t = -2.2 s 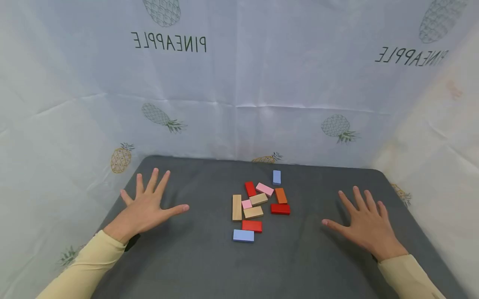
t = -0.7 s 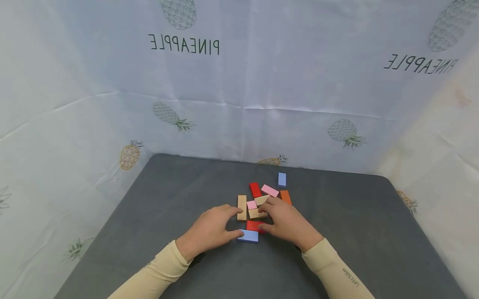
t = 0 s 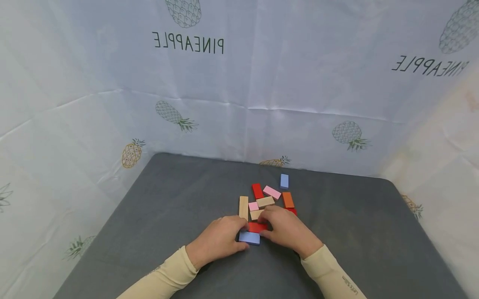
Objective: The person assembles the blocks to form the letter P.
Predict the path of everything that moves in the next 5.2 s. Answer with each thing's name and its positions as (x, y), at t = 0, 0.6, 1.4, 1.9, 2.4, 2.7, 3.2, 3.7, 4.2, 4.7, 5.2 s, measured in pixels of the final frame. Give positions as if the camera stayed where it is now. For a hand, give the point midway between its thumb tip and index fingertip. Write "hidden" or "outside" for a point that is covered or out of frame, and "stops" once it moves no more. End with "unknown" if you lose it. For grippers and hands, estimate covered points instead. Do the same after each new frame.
light blue block: (249, 238) (249, 238) (220, 245) (214, 243) (219, 242) (221, 242) (221, 245) (222, 247) stops
red block: (257, 227) (258, 227) (242, 228) (224, 227) stops
left hand: (248, 243) (248, 243) (219, 249) (211, 254) (218, 249) (223, 249) (225, 246) (224, 247) (223, 240) stops
right hand: (259, 232) (259, 233) (243, 231) (224, 227) (225, 226) (224, 227) (224, 227) (224, 229) (228, 222) (240, 212) (240, 208)

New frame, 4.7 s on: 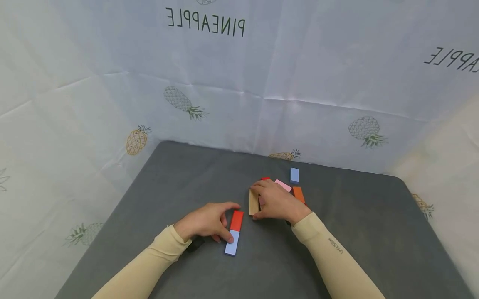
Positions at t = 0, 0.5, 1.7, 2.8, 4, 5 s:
long plain wooden block: (254, 202) (252, 198) (241, 198) stops
short plain wooden block: hidden hidden hidden (269, 211) (271, 211) (248, 179)
right hand: (251, 206) (250, 201) (239, 202) (264, 202) (273, 215) (246, 176)

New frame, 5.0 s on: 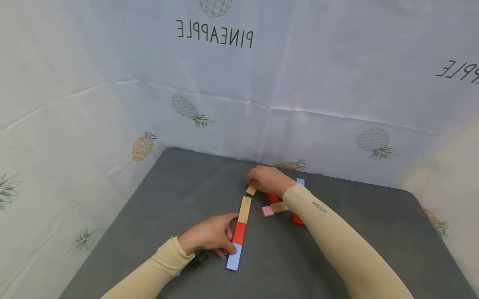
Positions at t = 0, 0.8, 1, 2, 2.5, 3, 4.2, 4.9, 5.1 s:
light blue block: (301, 183) (301, 183) (301, 183) (300, 185) (299, 184) (277, 175) (253, 177) stops
right hand: (250, 186) (247, 189) (247, 189) (300, 187) (298, 186) (276, 176) (251, 179) stops

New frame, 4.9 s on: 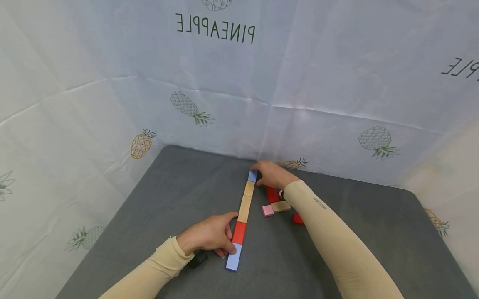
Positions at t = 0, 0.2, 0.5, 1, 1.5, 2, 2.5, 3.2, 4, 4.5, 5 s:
long pink block: (281, 194) (281, 194) (281, 194) (281, 194) (281, 194) (287, 195) (287, 195) (287, 194) (276, 177) (264, 178) (264, 177)
right hand: (252, 178) (251, 181) (251, 183) (251, 182) (256, 176) (284, 190) (287, 195) (284, 196) (274, 179) (263, 178) (262, 178)

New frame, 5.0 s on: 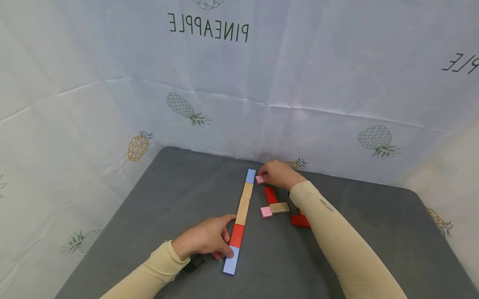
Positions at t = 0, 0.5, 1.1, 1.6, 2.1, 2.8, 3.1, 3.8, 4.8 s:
red block: (271, 195) (271, 195) (271, 195) (271, 192) (272, 192) (283, 185) (283, 181) stops
right hand: (260, 179) (259, 179) (269, 183) (272, 201) (275, 199) (286, 192) (285, 187) stops

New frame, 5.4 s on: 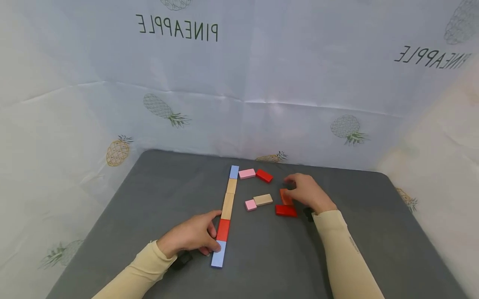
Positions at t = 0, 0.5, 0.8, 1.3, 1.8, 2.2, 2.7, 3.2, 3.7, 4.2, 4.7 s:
orange block: (285, 197) (286, 197) (285, 195) (280, 193) (275, 190) stops
small pink square block: (251, 204) (251, 204) (251, 204) (251, 204) (251, 204) (251, 204) (251, 204) (251, 204) (251, 204) (248, 204) (239, 206)
right hand: (285, 188) (287, 196) (285, 197) (279, 193) (274, 190) (274, 190) (274, 190) (273, 190) (259, 194) (244, 206) (236, 208)

